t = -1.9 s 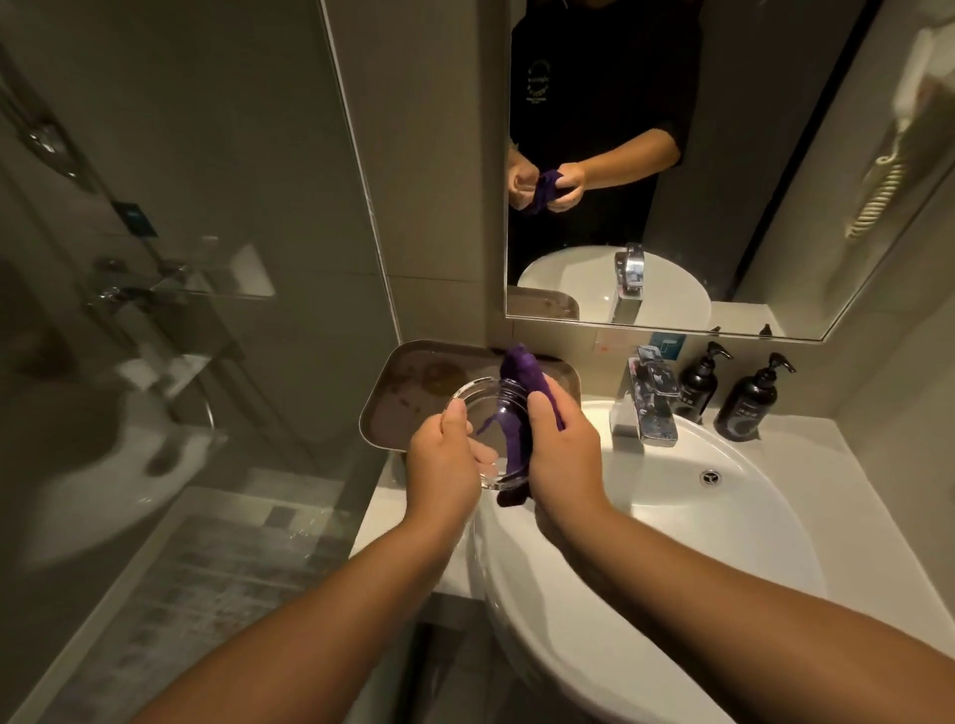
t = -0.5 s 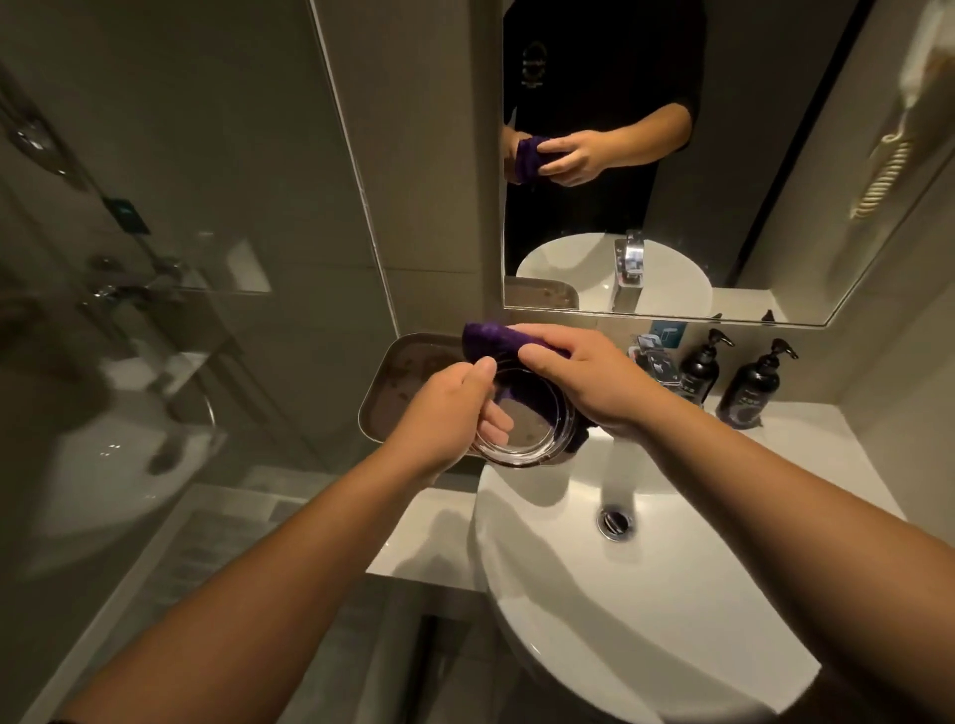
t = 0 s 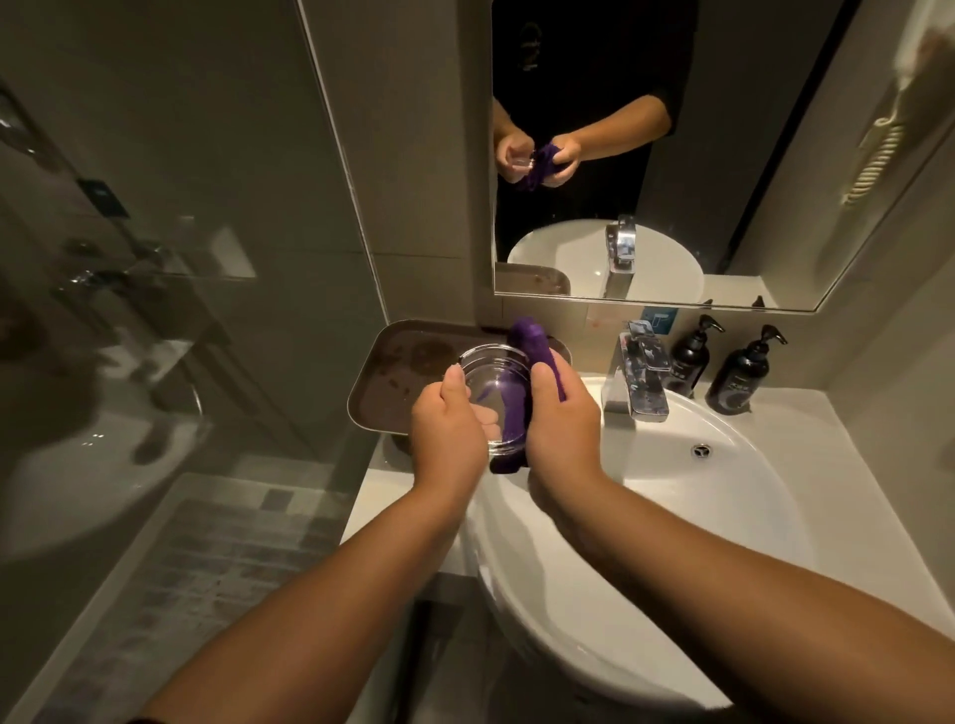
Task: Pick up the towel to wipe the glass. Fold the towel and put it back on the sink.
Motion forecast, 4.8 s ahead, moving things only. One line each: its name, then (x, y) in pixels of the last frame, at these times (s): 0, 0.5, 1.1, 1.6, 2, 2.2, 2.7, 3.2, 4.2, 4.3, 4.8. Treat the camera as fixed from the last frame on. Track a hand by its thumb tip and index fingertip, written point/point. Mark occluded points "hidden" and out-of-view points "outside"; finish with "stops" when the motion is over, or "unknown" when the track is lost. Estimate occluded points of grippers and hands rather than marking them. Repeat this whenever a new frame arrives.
clear round glass dish: (495, 399) (452, 453) (399, 502) (395, 514) (393, 514) (393, 514) (389, 521) stops
purple towel: (525, 385) (510, 455) (457, 493) (456, 529) (460, 532) (458, 525) (491, 497) (621, 573) outside outside outside
left hand: (445, 368)/(470, 392) (409, 422)/(430, 445) (366, 500)/(366, 519) (361, 507)/(359, 517) (362, 506)/(360, 509) (362, 508)/(358, 508) (418, 458)/(416, 430) (559, 540)/(565, 529) outside/(777, 692) outside outside
right hand: (537, 362)/(520, 341) (484, 425)/(475, 424) (427, 481)/(433, 487) (429, 491)/(429, 491) (425, 496)/(428, 493) (430, 490)/(433, 491) (452, 478)/(447, 485) (637, 530)/(607, 579) outside outside outside

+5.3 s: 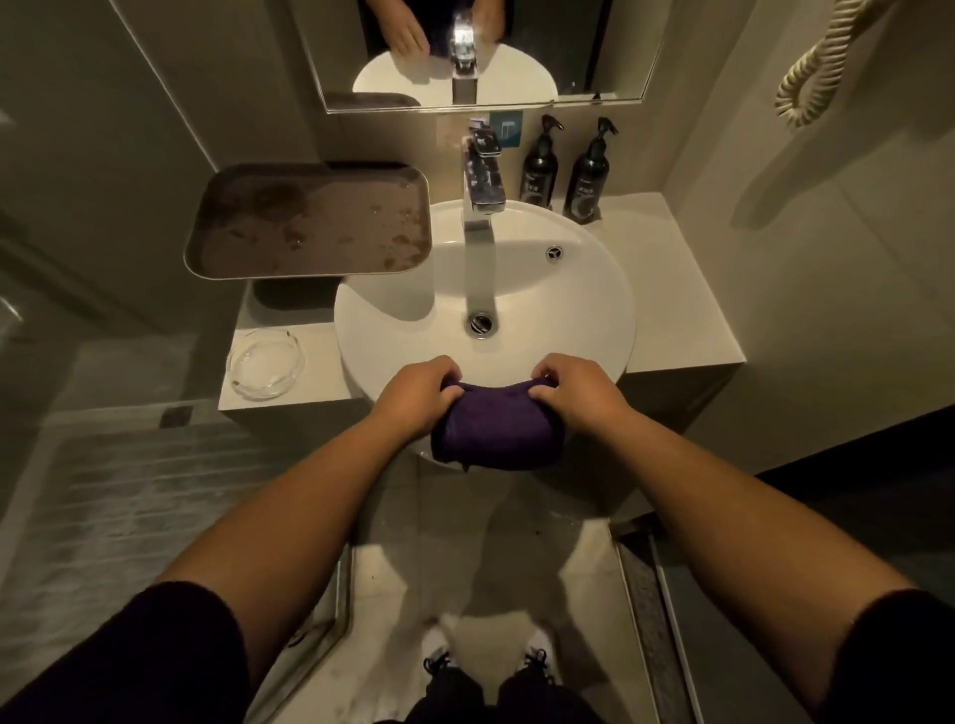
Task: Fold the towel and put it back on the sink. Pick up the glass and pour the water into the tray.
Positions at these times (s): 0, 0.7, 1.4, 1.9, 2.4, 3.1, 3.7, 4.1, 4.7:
clear round glass dish: (266, 366) (266, 366) (266, 366) (266, 366) (266, 366) (260, 361) (226, 267) (263, 198) (273, 188)
left hand: (459, 385)/(457, 379) (476, 463)/(479, 427) (390, 433)/(360, 371) (291, 425)/(248, 376) (270, 392)/(212, 360) (271, 383)/(224, 351) (235, 301)/(176, 248) (270, 225)/(224, 175) (275, 212)/(239, 171)
right hand: (530, 387)/(530, 378) (527, 457)/(521, 413) (433, 429)/(442, 373) (311, 409)/(302, 356) (284, 378)/(258, 325) (283, 379)/(249, 327) (247, 303)/(218, 227) (281, 228)/(264, 170) (284, 210)/(279, 161)

